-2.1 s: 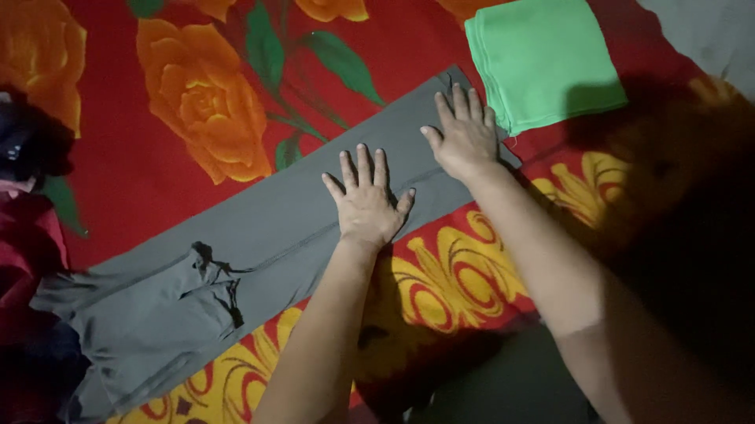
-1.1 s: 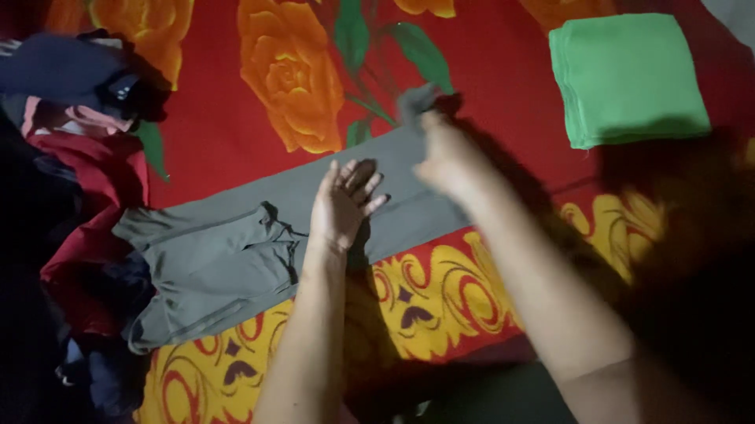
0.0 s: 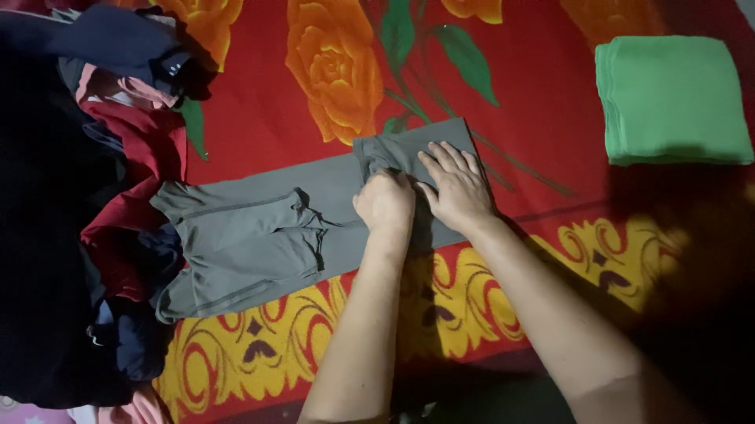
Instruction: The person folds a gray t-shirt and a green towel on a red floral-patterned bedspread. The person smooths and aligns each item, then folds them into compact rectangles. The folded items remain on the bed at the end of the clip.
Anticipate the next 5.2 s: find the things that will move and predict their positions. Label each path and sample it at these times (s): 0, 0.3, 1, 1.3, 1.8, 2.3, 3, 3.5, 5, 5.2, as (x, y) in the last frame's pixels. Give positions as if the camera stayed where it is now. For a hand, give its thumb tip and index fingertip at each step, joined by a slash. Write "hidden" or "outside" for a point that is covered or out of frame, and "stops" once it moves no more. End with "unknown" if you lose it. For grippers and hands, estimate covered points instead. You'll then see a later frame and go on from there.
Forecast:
left hand: (405, 176)/(392, 187) (389, 182)/(378, 188) (440, 164)/(422, 137) (426, 159)/(390, 138) (413, 188)/(370, 161) (404, 188)/(368, 162) (409, 179)/(378, 149) (407, 210)/(371, 175) (398, 218)/(368, 178) (400, 216)/(369, 178)
right hand: (421, 185)/(423, 155) (417, 183)/(423, 156) (420, 183)/(424, 149) (423, 159)/(426, 122) (418, 192)/(434, 157) (421, 187)/(433, 155) (411, 167)/(426, 134) (412, 197)/(427, 161) (388, 180)/(400, 150) (421, 176)/(436, 145)

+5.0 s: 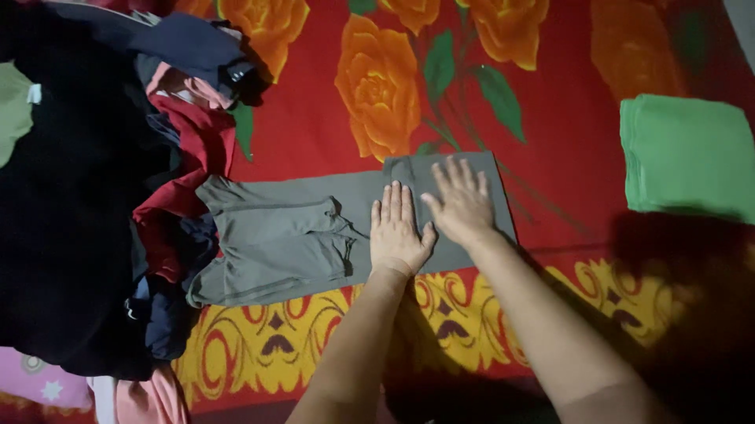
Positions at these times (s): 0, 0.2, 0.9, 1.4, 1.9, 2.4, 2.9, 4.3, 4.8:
gray t-shirt: (354, 226) (354, 226) (357, 225) (418, 220) (388, 231) (369, 225) (345, 235) (338, 242) (338, 242)
left hand: (429, 232)/(404, 189) (431, 229)/(405, 189) (429, 215)/(403, 177) (489, 205)/(454, 176) (302, 178)/(335, 183) (303, 217)/(312, 225) (287, 233)/(282, 237) (358, 230)/(356, 204) (356, 217)/(342, 193)
right hand: (423, 193)/(437, 166) (455, 193)/(473, 165) (494, 205)/(498, 191) (564, 186)/(564, 165) (421, 187)/(430, 144) (310, 262)/(313, 221) (395, 217)/(398, 197) (339, 223)/(342, 205) (333, 210)/(349, 189)

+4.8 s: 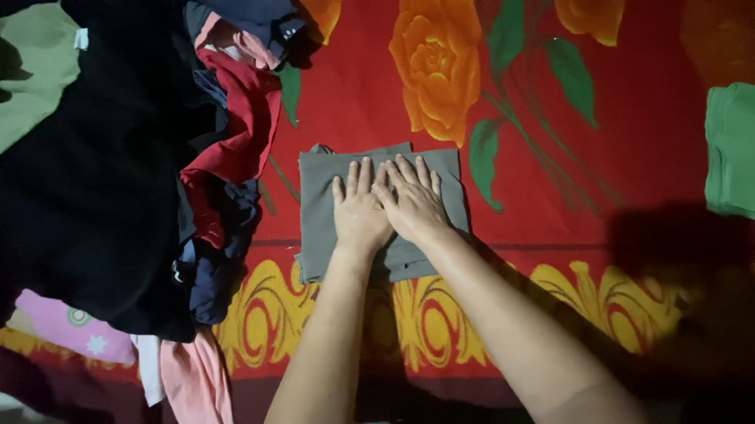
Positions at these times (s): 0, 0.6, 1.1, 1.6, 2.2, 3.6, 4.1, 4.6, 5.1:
left hand: (398, 193)/(383, 166) (378, 210)/(339, 177) (385, 213)/(328, 189) (370, 196)/(316, 173) (376, 200)/(323, 174) (378, 192)/(344, 162) (358, 220)/(323, 195) (354, 217)/(321, 193) (371, 192)/(335, 162)
right hand: (375, 184)/(391, 163) (393, 205)/(421, 162) (397, 221)/(439, 174) (397, 196)/(436, 155) (400, 199)/(437, 158) (433, 219)/(442, 187) (371, 240)/(373, 201) (403, 206)/(421, 170) (392, 202)/(405, 166)

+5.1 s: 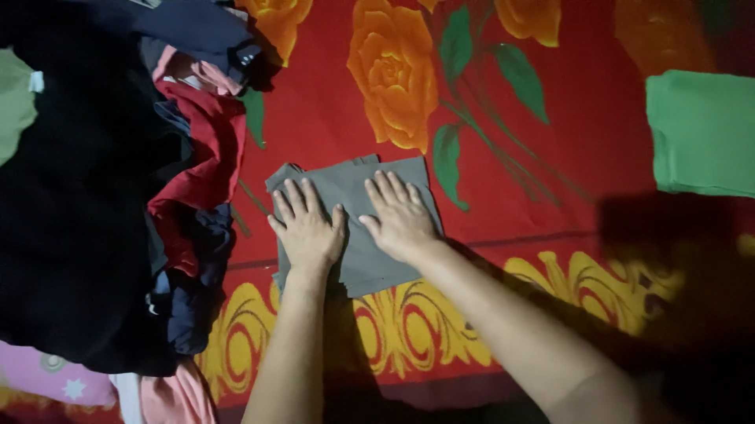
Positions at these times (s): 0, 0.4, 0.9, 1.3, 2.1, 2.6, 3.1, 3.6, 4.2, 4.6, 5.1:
gray t-shirt: (354, 227) (354, 227) (354, 227) (354, 227) (354, 227) (352, 221) (423, 181) (448, 173) (446, 204) (443, 211) (440, 289)
left hand: (339, 209)/(301, 183) (337, 198)/(301, 174) (364, 252)/(334, 222) (366, 209)/(341, 187) (353, 232)/(320, 205) (343, 229)/(320, 219) (400, 185)/(387, 193) (345, 158)/(396, 155) (397, 198)/(394, 188) (392, 210)/(392, 199) (386, 294)/(385, 277)
right hand: (360, 218)/(370, 181) (370, 196)/(390, 161) (380, 259)/(372, 219) (364, 231)/(359, 191) (395, 209)/(422, 174) (396, 209)/(399, 192) (449, 167)/(443, 144) (446, 243)/(415, 223) (482, 212)/(513, 186) (478, 228)/(487, 203) (492, 312)/(485, 276)

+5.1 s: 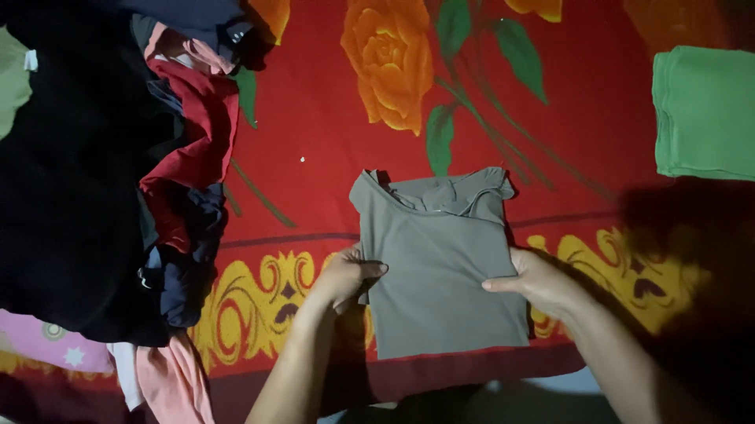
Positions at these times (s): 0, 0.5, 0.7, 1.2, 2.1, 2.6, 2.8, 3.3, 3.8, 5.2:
gray t-shirt: (439, 266) (440, 283) (440, 289) (440, 284) (461, 327) stops
pale green cloth with shiny stripes: (12, 82) (12, 82) (12, 82) (12, 82) (12, 82) (12, 82) (12, 82) (12, 82) (12, 82) outside
left hand: (385, 271)/(384, 255) (385, 260)/(376, 235) (383, 264)/(375, 241) (377, 253)/(368, 233) (410, 205)/(384, 175) (423, 239)/(392, 194) (417, 229)/(392, 188) (391, 216)/(355, 179) (207, 147)/(154, 129) (56, 166)/(38, 156)
right hand: (490, 288)/(484, 254) (478, 276)/(487, 234) (483, 282)/(490, 240) (497, 292)/(511, 240) (439, 206)/(451, 174) (433, 230)/(438, 190) (431, 225)/(443, 188) (430, 219)/(444, 184) (434, 222)/(447, 189) (99, 158)/(75, 145)

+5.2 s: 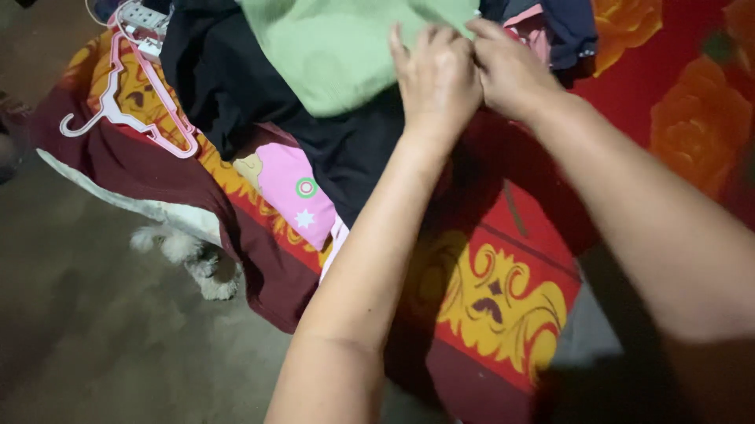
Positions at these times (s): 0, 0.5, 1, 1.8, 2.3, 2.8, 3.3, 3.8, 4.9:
pale green cloth with shiny stripes: (354, 41) (538, 138) (618, 216) (660, 244) (664, 228) (659, 244) (651, 289) (666, 294) (678, 288)
left hand: (467, 55)/(464, 41) (603, 208)/(608, 204) (668, 326)/(679, 308) (579, 275)/(575, 250) (537, 151)/(543, 157) (507, 189)/(510, 191) (566, 236)/(538, 209) (565, 284)/(546, 254) (579, 189)/(574, 213)
right hand: (474, 67)/(465, 48) (734, 227)/(748, 192) (664, 332)/(667, 284) (734, 346)/(754, 340) outside outside (739, 285)/(745, 291) (748, 308)/outside outside

